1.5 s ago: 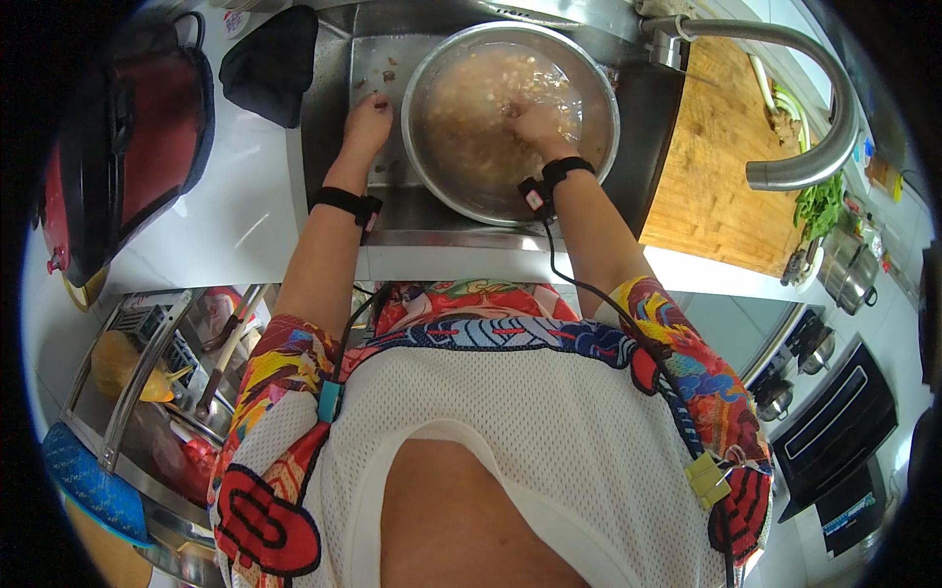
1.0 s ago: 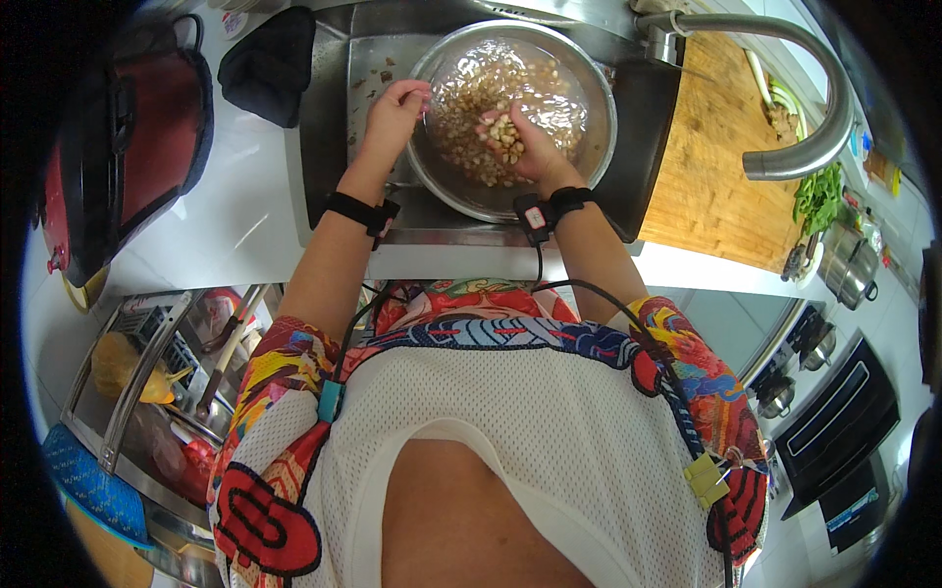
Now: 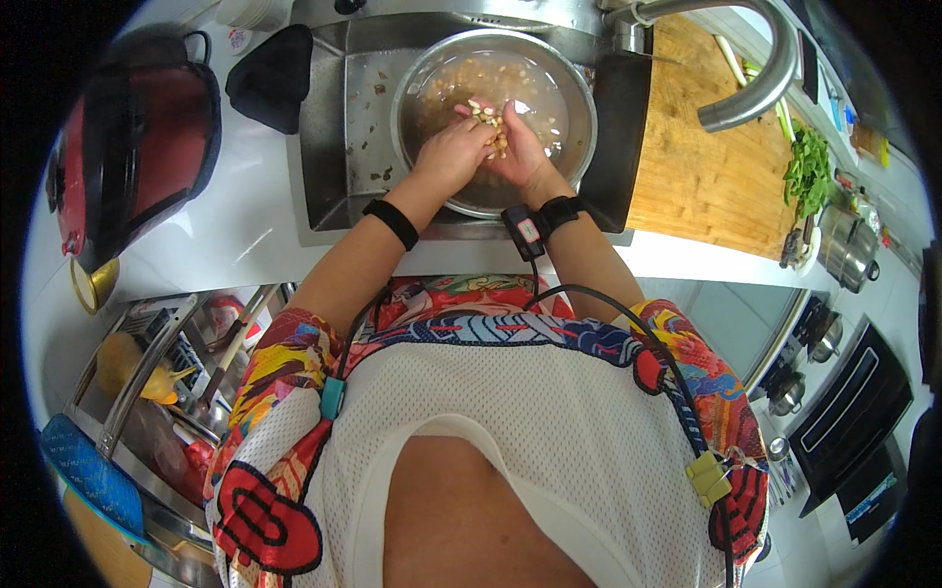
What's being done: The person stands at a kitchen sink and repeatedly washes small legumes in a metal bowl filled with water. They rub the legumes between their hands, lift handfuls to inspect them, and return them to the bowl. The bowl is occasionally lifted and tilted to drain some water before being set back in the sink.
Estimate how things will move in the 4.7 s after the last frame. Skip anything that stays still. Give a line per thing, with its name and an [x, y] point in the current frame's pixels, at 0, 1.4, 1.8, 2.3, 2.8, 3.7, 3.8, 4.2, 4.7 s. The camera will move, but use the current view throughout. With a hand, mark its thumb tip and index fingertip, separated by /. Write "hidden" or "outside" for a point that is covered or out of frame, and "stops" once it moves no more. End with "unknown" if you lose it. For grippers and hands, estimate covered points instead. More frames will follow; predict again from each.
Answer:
bunch of soaked legumes: [490, 128] [537, 138] [551, 130] [549, 127] [542, 131] [544, 132] [545, 132] [549, 128] [552, 121]
left hand: [488, 148]/[488, 137] [495, 110]/[501, 123] [501, 107]/[503, 115] [523, 132]/[520, 120] [518, 128]/[517, 131] [507, 110]/[514, 119] [506, 107]/[511, 116] [505, 102]/[506, 114] [529, 116]/[526, 118]
right hand: [513, 101]/[470, 101] [572, 101]/[521, 93] [590, 99]/[542, 86] [586, 95]/[541, 82] [574, 98]/[530, 89] [578, 100]/[536, 93] [580, 100]/[539, 92] stops

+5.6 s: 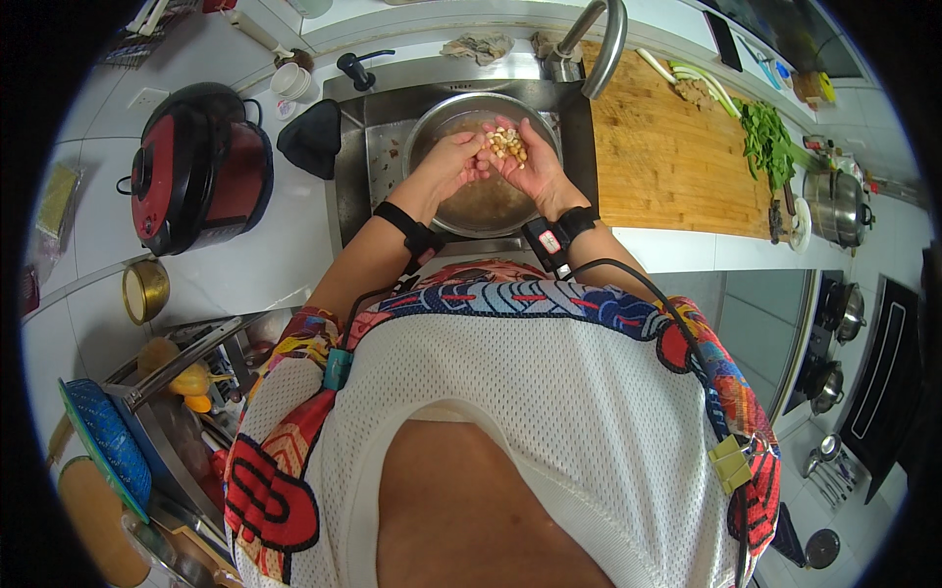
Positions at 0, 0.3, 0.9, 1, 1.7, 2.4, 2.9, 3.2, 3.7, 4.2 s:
bunch of soaked legumes: [506, 144] [503, 146] [505, 151] [505, 155] [483, 183] stops
single pale legume: hidden hidden hidden hidden [474, 147] [488, 127] [492, 127] [462, 128] hidden hidden
left hand: [484, 135]/[491, 143] [481, 135]/[488, 142] [463, 138]/[469, 133] [459, 136]/[465, 129] [468, 140]/[472, 127] [480, 130]/[485, 131] [477, 131]/[479, 135] [424, 136]/[428, 137] [394, 167]/[394, 164] [396, 176]/[386, 178]
right hand: [527, 120]/[498, 119] [524, 121]/[496, 122] [519, 128]/[498, 129] [512, 131]/[496, 136] [470, 151]/[471, 144] [496, 128]/[488, 126] [500, 126]/[491, 125] [481, 126]/[462, 122] [549, 196]/[431, 213] [523, 63]/[476, 78]

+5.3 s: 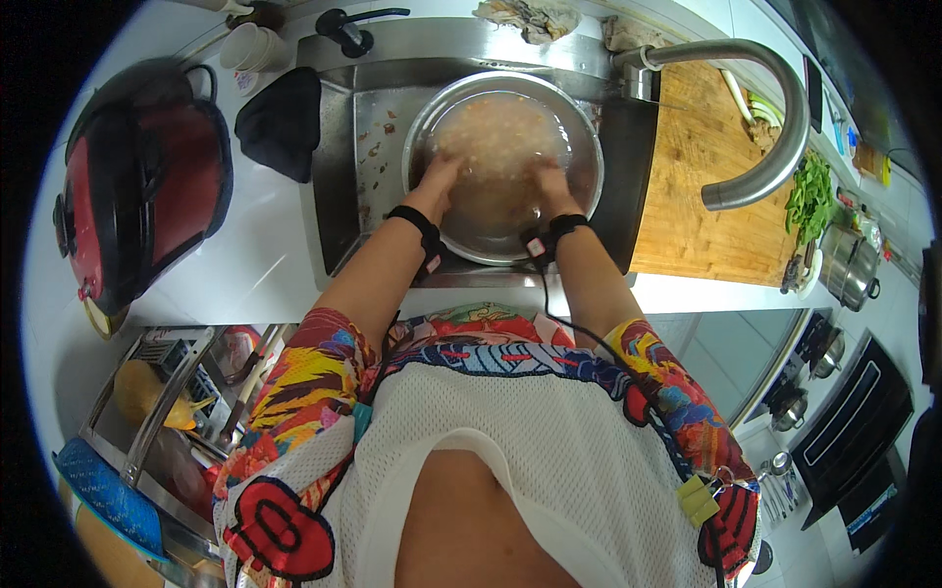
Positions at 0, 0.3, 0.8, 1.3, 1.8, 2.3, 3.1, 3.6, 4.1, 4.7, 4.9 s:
bunch of soaked legumes: [497, 147] [489, 159] [487, 157] [465, 155] [473, 164] [477, 184] [475, 188] [470, 187] [475, 191] [482, 199] [477, 201]
left hand: [467, 158]/[459, 148] [481, 155]/[467, 155] [464, 138]/[454, 140] [462, 149]/[465, 131] [475, 150]/[482, 138] [486, 155]/[488, 149] [486, 157]/[490, 157] [481, 153]/[484, 155] [483, 152]/[489, 155] stops
right hand: [526, 161]/[525, 156] [480, 168]/[480, 162] [509, 133]/[498, 144] [534, 149]/[529, 119] [503, 141]/[497, 133] [489, 161]/[487, 148] [521, 152]/[520, 150] [553, 147]/[545, 143] [563, 145]/[542, 143] [498, 167]/[496, 159] [497, 168]/[493, 160]

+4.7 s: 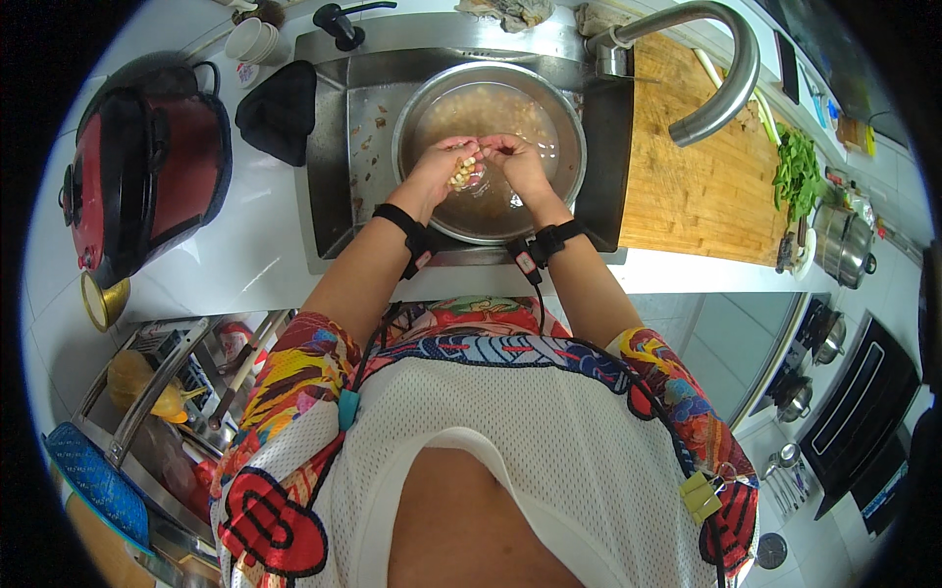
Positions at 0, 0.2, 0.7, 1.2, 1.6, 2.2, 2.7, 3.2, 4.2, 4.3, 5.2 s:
bunch of soaked legumes: [467, 173] [462, 175] [466, 174] [462, 176] [485, 136] [485, 136] [485, 136] [485, 136] [462, 150] [461, 153] [478, 126]
left hand: [475, 142]/[479, 143] [472, 141]/[475, 146] [473, 138]/[479, 152] [473, 151]/[473, 148] [473, 161]/[473, 148] [444, 149]/[453, 149] [461, 149]/[468, 152] [464, 156]/[471, 156] [449, 153]/[452, 159] [451, 152]/[456, 156] [448, 133]/[443, 121]
right hand: [484, 151]/[481, 143] [482, 151]/[479, 144] [484, 150]/[484, 149] [561, 125]/[557, 123] [591, 107]/[598, 97] [514, 154]/[516, 149] [502, 141]/[494, 143] [500, 153]/[497, 156] [464, 169]/[462, 158] [458, 170]/[456, 159] [507, 108]/[499, 96]

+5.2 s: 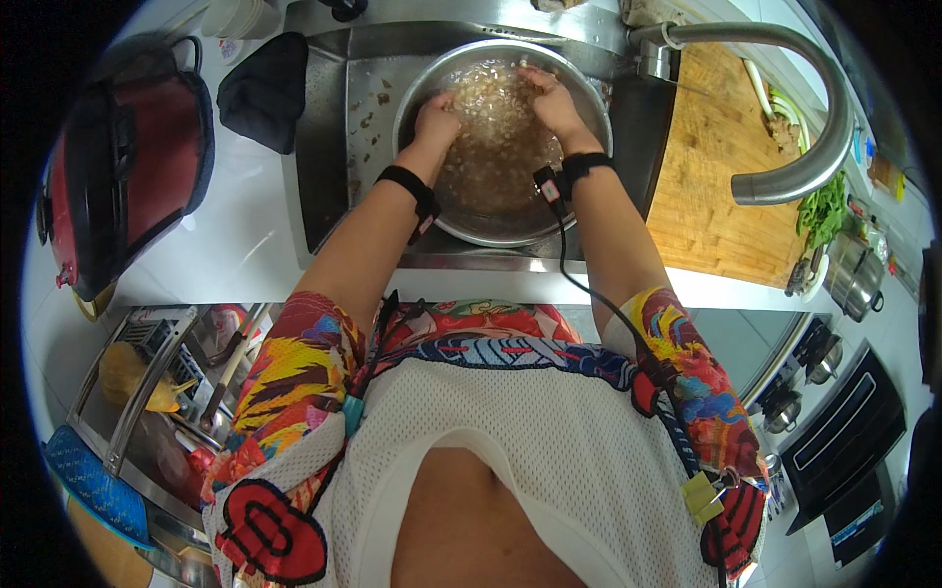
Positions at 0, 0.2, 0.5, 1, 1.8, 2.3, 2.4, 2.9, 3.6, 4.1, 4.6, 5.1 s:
bunch of soaked legumes: [495, 115] [491, 114] [489, 135] [494, 121] [489, 133] [487, 116] [486, 118] [493, 132] [489, 142] [502, 119] [501, 136] [501, 136]
left hand: [459, 115]/[455, 100] [469, 130]/[464, 133] [488, 136]/[489, 150] [451, 125]/[445, 110] [469, 123]/[457, 126] [462, 111]/[458, 115] [471, 114]/[477, 124] [468, 127]/[467, 120] [481, 134]/[471, 135] [501, 143]/[479, 113] [452, 108]/[482, 109] [453, 107]/[490, 106]
right hand: [528, 92]/[520, 78] [520, 122]/[525, 108] [482, 160]/[478, 147] [539, 114]/[529, 99] [487, 135]/[490, 129] [507, 108]/[511, 99] [481, 118]/[484, 111] [511, 121]/[511, 113] [480, 159]/[481, 138] [522, 139]/[523, 122] [590, 117]/[539, 108] [575, 116]/[535, 113]

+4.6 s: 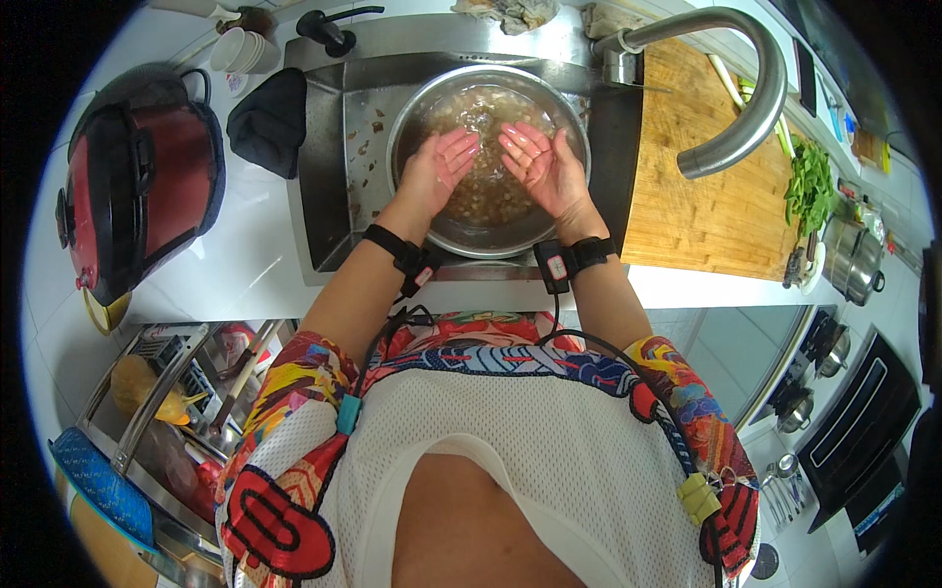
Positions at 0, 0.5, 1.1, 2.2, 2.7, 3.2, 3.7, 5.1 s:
large metal bowl: [489, 162] [489, 162] [489, 162] [488, 160] [476, 167] [435, 236] [414, 269] [409, 294]
bunch of soaked legumes: [489, 154] [489, 154] [489, 154] [489, 154] [468, 162] [425, 225] [403, 261] [393, 279]
left hand: [438, 132]/[466, 131] [439, 130]/[473, 127] [342, 126]/[351, 124] [384, 164]/[384, 166] [377, 184]/[370, 181] [329, 268]/[321, 246] [316, 304]/[308, 285] [319, 308]/[311, 289]
right hand: [564, 128]/[517, 125] [550, 129]/[513, 130] [598, 104]/[601, 102] [577, 124]/[582, 117] [577, 122]/[577, 115] [565, 146]/[547, 139] [553, 168]/[532, 161] [484, 233]/[481, 233]

